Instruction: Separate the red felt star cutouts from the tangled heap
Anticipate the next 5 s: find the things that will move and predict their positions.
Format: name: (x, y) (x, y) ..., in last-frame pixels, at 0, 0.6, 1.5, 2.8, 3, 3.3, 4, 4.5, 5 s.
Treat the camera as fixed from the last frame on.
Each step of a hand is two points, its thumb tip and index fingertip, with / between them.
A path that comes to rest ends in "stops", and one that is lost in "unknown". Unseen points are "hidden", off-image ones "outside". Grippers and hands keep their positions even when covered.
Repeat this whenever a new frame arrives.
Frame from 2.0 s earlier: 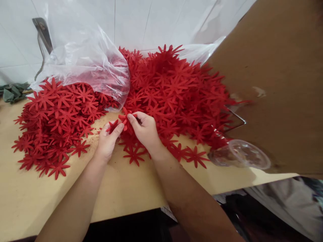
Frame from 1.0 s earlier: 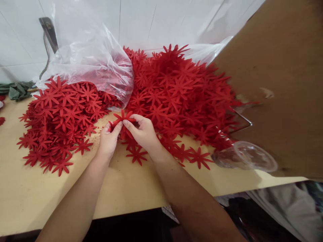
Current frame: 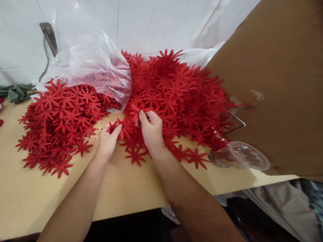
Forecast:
small stack of red felt stars: (120, 127) (120, 128) (121, 127) (123, 129) (120, 129) (118, 129) (117, 125) (120, 128) (113, 124)
left hand: (123, 124)/(120, 125) (128, 126)/(123, 126) (124, 126)/(122, 126) (134, 131)/(129, 124) (132, 131)/(127, 130) (129, 128)/(124, 126) (122, 125)/(119, 122) (123, 124)/(119, 123) (116, 124)/(117, 119)
right hand: (140, 109)/(140, 117) (126, 119)/(132, 131) (150, 106)/(150, 111) (134, 117)/(132, 119) (135, 116)/(133, 118) (155, 107)/(165, 99) (124, 122)/(124, 123) (132, 115)/(135, 120) (129, 118)/(130, 116)

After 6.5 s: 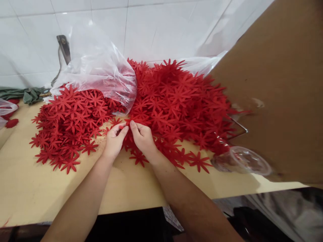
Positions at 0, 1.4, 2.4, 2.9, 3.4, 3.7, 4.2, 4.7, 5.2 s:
small stack of red felt stars: (126, 124) (121, 124) (117, 131) (115, 132) (116, 131) hidden hidden hidden hidden
handful of red felt stars: hidden hidden hidden hidden hidden (154, 146) (147, 137) (136, 122) (144, 109)
left hand: (129, 127)/(128, 125) (127, 130)/(121, 131) (119, 134)/(115, 138) (121, 134)/(115, 143) (122, 133)/(120, 142) (128, 136)/(121, 127) (148, 135)/(141, 125) (144, 129)/(145, 128) (130, 130)/(128, 125)
right hand: (131, 122)/(133, 135) (128, 129)/(123, 127) (138, 120)/(137, 124) (151, 111)/(156, 101) (147, 119)/(147, 118) (163, 138)/(179, 119) (136, 155)/(148, 128) (132, 148)/(140, 123) (151, 111)/(146, 106)

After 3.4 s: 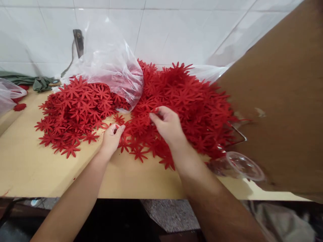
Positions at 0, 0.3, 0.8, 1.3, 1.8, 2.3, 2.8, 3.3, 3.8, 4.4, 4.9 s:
handful of red felt stars: hidden (153, 142) (148, 133) (139, 117) (148, 105) (162, 61) hidden hidden hidden hidden hidden
small bunch of red felt stars: hidden hidden hidden hidden hidden hidden hidden (162, 142) (141, 134) (141, 125) (176, 40)
left hand: (124, 125)/(121, 133) (129, 129)/(124, 121) (149, 131)/(143, 121) (145, 124)/(146, 124) (132, 125)/(130, 120) (136, 128)/(138, 130) (128, 126)/(127, 119) (132, 125)/(126, 113) (141, 131)/(143, 133) (126, 126)/(127, 119) (131, 133)/(130, 127)
right hand: (150, 114)/(150, 114) (163, 135)/(181, 119) (135, 149)/(149, 125) (131, 142)/(142, 119) (155, 107)/(150, 102) (153, 64)/(171, 59) (158, 98)/(160, 87) (156, 152)/(168, 135) (128, 159)/(140, 126) (150, 127)/(143, 125) (169, 45)/(171, 37)

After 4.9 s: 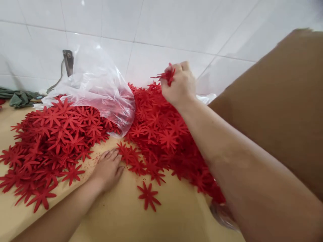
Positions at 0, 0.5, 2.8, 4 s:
left hand: (123, 166)/(122, 156) (124, 164)/(123, 157) (125, 201)/(122, 177) outside
right hand: (161, 79)/(162, 72) (137, 102)/(146, 98) (180, 123)/(181, 102) outside

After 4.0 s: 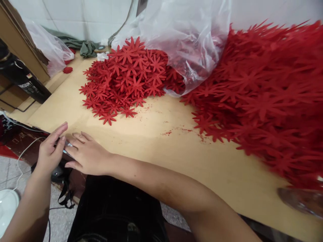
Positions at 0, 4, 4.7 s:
left hand: (66, 139)/(68, 125) (172, 92)/(187, 88) (181, 87)/(207, 93)
right hand: (66, 164)/(67, 145) (177, 89)/(176, 83) (178, 81)/(167, 74)

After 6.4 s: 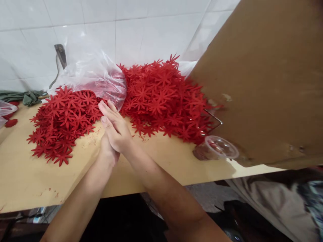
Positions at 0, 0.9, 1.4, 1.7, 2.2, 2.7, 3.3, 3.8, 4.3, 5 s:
thick stack of red felt stars: hidden (108, 137) (112, 134) (118, 134) (106, 131) (116, 128) (117, 126) (119, 127) (121, 131) (117, 129)
left hand: (109, 120)/(116, 110) (109, 126)/(114, 123) (102, 128)/(113, 128) (107, 129)/(114, 131) (100, 128)/(103, 129) (116, 128)/(115, 128) (115, 127)/(115, 126) (116, 127)/(116, 126) (119, 130)/(118, 130) (113, 124)/(118, 129)
right hand: (103, 118)/(97, 105) (206, 142)/(209, 148) (210, 149)/(210, 149) (142, 150)/(136, 141) (112, 151)/(107, 138) (116, 127)/(118, 124) (119, 126)/(119, 123) (207, 151)/(212, 151) unknown

